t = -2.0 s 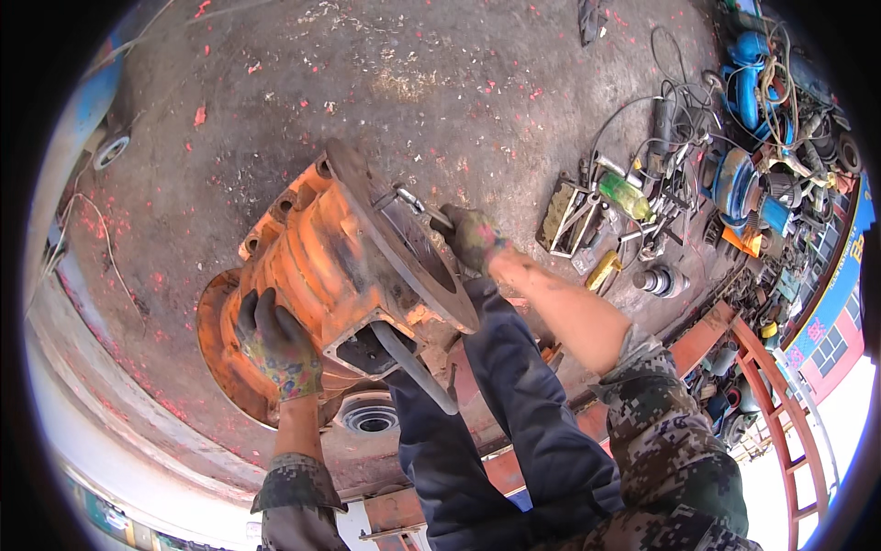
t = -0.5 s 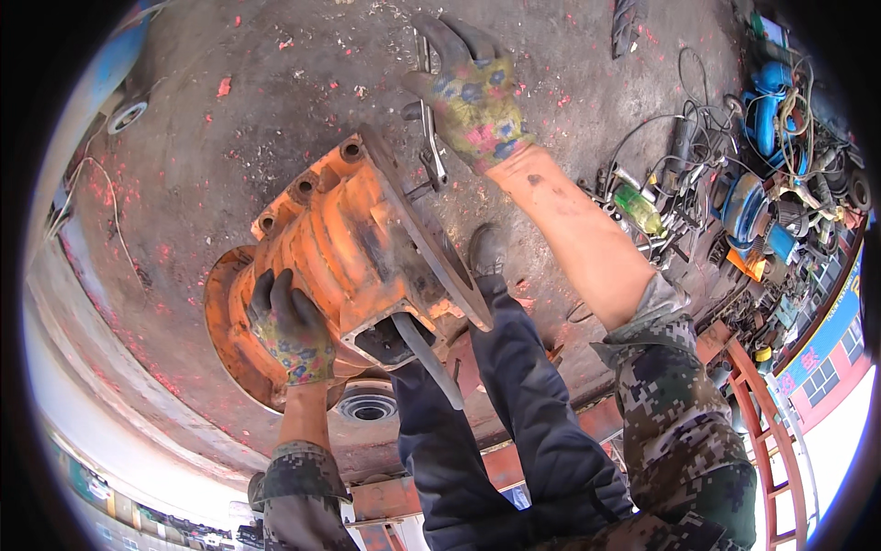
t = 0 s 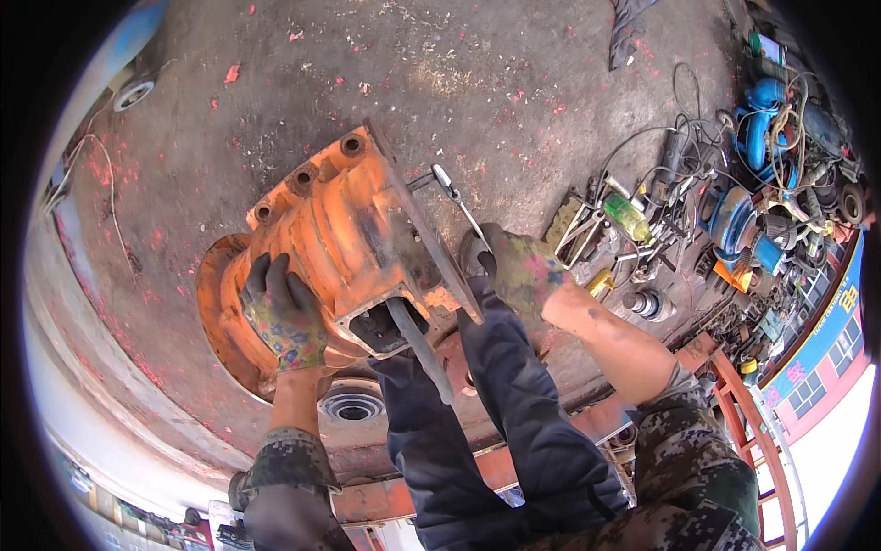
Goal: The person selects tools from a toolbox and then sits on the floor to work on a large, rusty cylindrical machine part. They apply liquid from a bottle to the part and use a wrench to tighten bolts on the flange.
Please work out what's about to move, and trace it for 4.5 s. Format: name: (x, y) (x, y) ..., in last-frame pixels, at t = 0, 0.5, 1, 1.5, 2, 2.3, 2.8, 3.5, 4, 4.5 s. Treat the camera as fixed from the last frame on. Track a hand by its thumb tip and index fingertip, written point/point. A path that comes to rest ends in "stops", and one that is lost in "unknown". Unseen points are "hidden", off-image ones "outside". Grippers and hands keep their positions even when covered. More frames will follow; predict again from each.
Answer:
silver adjustable wrench: (465, 214) (425, 142) (451, 213) (453, 139) (484, 115) (440, 143) (441, 135) (441, 386) (477, 385) (487, 374)
dark steel threading tap: (420, 182) (426, 182) (441, 197) (422, 173) (422, 170) (422, 170) (422, 170) (442, 185) hidden hidden
left hand: (284, 273)/(279, 255) (281, 262)/(273, 245) (284, 261)/(276, 244) (279, 263)/(274, 248) (282, 265)/(276, 248) (275, 261)/(270, 248) (273, 253)/(263, 242) (400, 399)/(419, 360) (492, 382)/(494, 358) (508, 388)/(499, 370)
right hand: (490, 250)/(485, 228) (454, 123)/(443, 101) (446, 239)/(439, 217) (465, 133)/(467, 126) (465, 115)/(465, 101) (409, 154)/(419, 146) (434, 149)/(432, 125) (465, 185)/(452, 167) (449, 136)/(435, 126) (449, 132)/(437, 120)

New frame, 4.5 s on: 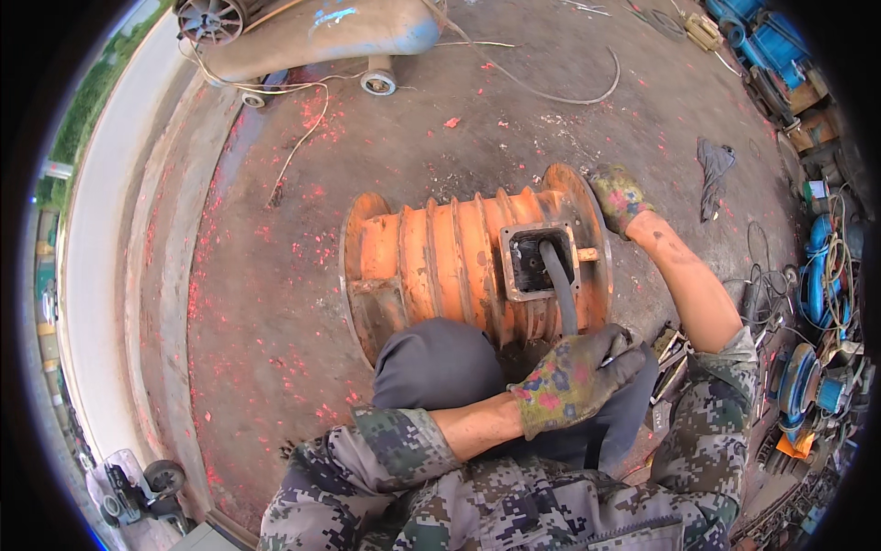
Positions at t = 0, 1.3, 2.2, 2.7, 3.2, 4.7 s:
silver adjustable wrench: (615, 351) (639, 366) stops
left hand: (640, 356)/(624, 362) (652, 372)/(639, 357) (654, 377)/(637, 363) stops

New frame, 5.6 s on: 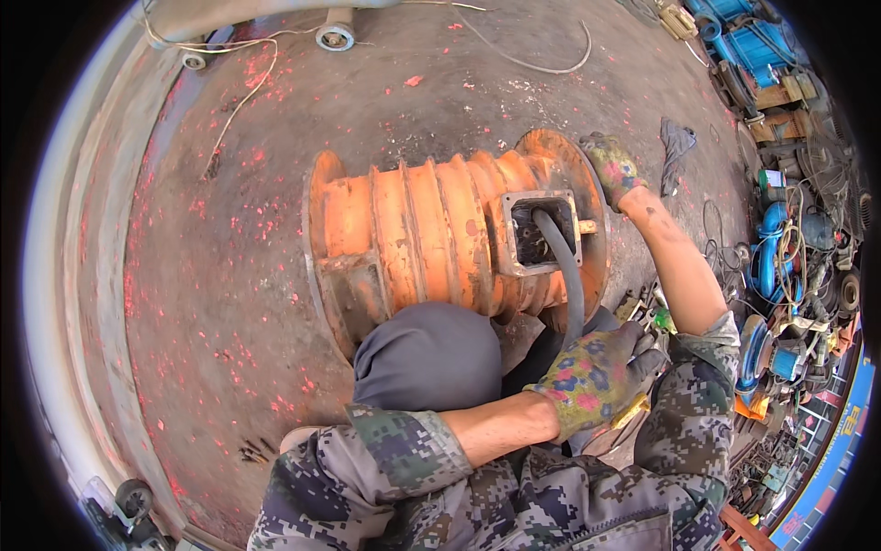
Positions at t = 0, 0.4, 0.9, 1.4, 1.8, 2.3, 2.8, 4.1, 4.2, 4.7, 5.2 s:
silver adjustable wrench: (641, 349) (642, 350) (644, 352) (644, 354) (642, 354) (642, 356) (637, 356) (622, 352) (627, 352) (626, 353) (613, 354)
left hand: (648, 356)/(627, 344) (654, 358)/(627, 346) (660, 360)/(633, 347) (652, 362)/(631, 348) (656, 362)/(631, 350) (652, 364)/(631, 347) (651, 364)/(635, 345) (645, 362)/(623, 358) (651, 362)/(631, 363) (652, 364)/(631, 363) (642, 360)/(629, 352)
right hand: (591, 183)/(586, 168) (595, 186)/(588, 167) (592, 175)/(584, 158) (592, 172)/(583, 161) (588, 168)/(582, 157) (583, 170)/(578, 162) (587, 173)/(579, 163) (583, 171)/(574, 165) (584, 173)/(575, 168) (579, 173)/(571, 160) (571, 171)/(564, 162)

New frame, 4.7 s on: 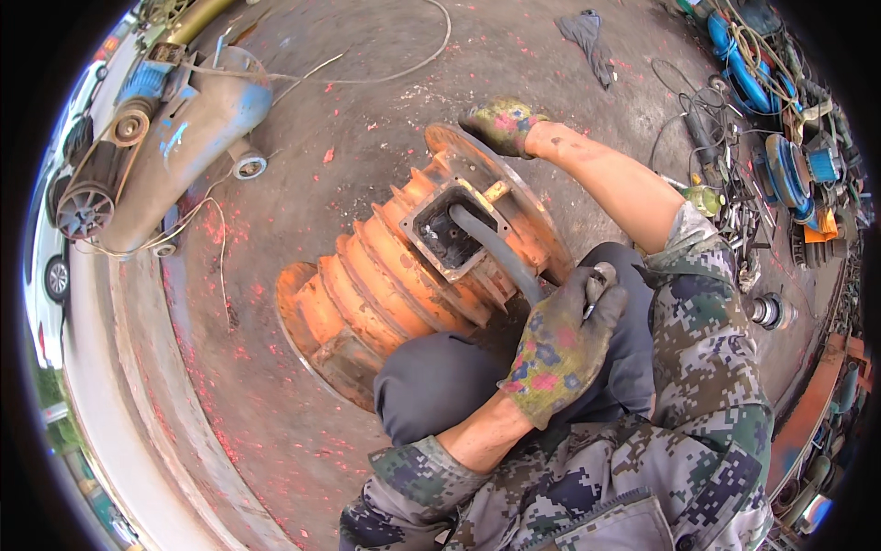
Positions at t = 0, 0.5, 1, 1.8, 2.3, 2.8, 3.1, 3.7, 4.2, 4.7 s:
silver adjustable wrench: (596, 291) (585, 299) (588, 314) (581, 316) (587, 314) (589, 316) (586, 313) (570, 322) (550, 331) (555, 329)
dark steel threading tap: hidden (468, 139) (454, 144) (453, 144) (459, 143) (456, 143) (449, 143) (539, 217) (544, 235) (541, 238)
left hand: (627, 288)/(615, 294) (617, 289)/(609, 283) (592, 274)/(583, 278) (581, 272)/(566, 280) (592, 273)/(570, 282) (591, 276)/(573, 282) (591, 273)/(571, 280) (562, 287)/(539, 285) (518, 284)/(516, 282) (532, 285)/(518, 282)
right hand: (487, 138)/(474, 132) (478, 142)/(469, 139) (461, 140)/(456, 141) (460, 130)/(463, 143) (464, 130)/(461, 139) (458, 129)/(459, 142) (463, 125)/(458, 133) (549, 210)/(539, 206) (558, 237)/(542, 230) (551, 231)/(535, 229)

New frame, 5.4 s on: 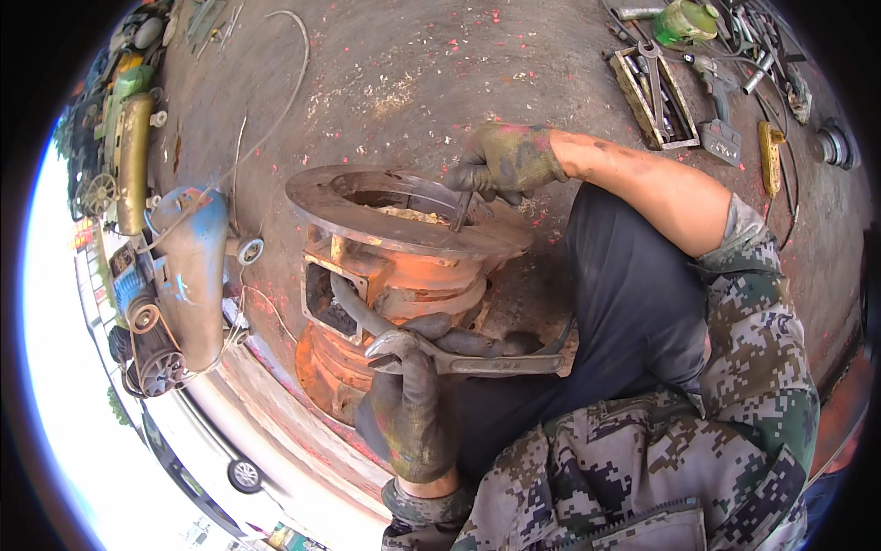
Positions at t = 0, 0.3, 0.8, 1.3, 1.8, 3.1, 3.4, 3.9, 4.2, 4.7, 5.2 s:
silver adjustable wrench: (461, 364) (431, 355) (535, 111) (538, 142) (539, 162) (513, 208) (506, 169) (422, 136) (386, 160) (427, 158) (440, 161)
dark steel threading tap: (461, 211) (458, 206) (458, 206) (458, 206) (458, 206) (409, 232) (442, 218) (460, 209) (467, 205) (477, 201) (475, 196)
left hand: (402, 357)/(427, 321) (372, 363)/(407, 322) (279, 321)/(278, 305) (313, 318)/(316, 308) (312, 322)/(314, 313) (313, 323)/(314, 313) (313, 322)/(313, 312) (313, 323)/(310, 314) (308, 328)/(308, 319) (308, 324)/(311, 317) (310, 320)/(312, 314)
right hand: (455, 192)/(481, 189) (489, 370)/(446, 304) (532, 140)/(530, 126) (538, 164)/(532, 146) (529, 175)/(543, 164) (595, 256)/(513, 192) (471, 203)/(429, 171) (403, 177)/(394, 176) (400, 187)/(413, 176) (388, 176)/(401, 178) (391, 157)/(385, 165)

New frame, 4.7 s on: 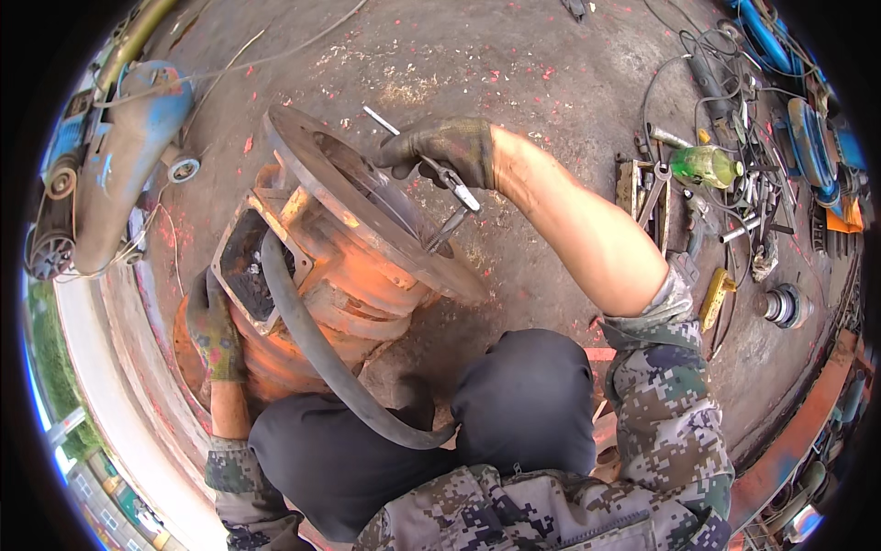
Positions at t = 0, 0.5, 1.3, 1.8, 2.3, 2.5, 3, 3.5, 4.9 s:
silver adjustable wrench: (427, 161) (438, 171) (476, 186) (493, 223) (485, 229) (502, 240) (428, 114) (508, 239) (438, 165)
dark steel threading tap: (447, 229) (449, 222) (467, 218) (459, 231) (438, 237) (439, 234) (435, 229) (451, 229) (441, 218)
right hand: (378, 158)/(389, 167) (397, 140)/(378, 145) (452, 141)/(456, 199) (492, 204)/(465, 230) (468, 229)/(474, 237) (507, 271)/(497, 239) (396, 116)/(375, 44) (529, 251)/(510, 236) (385, 129)/(370, 120)

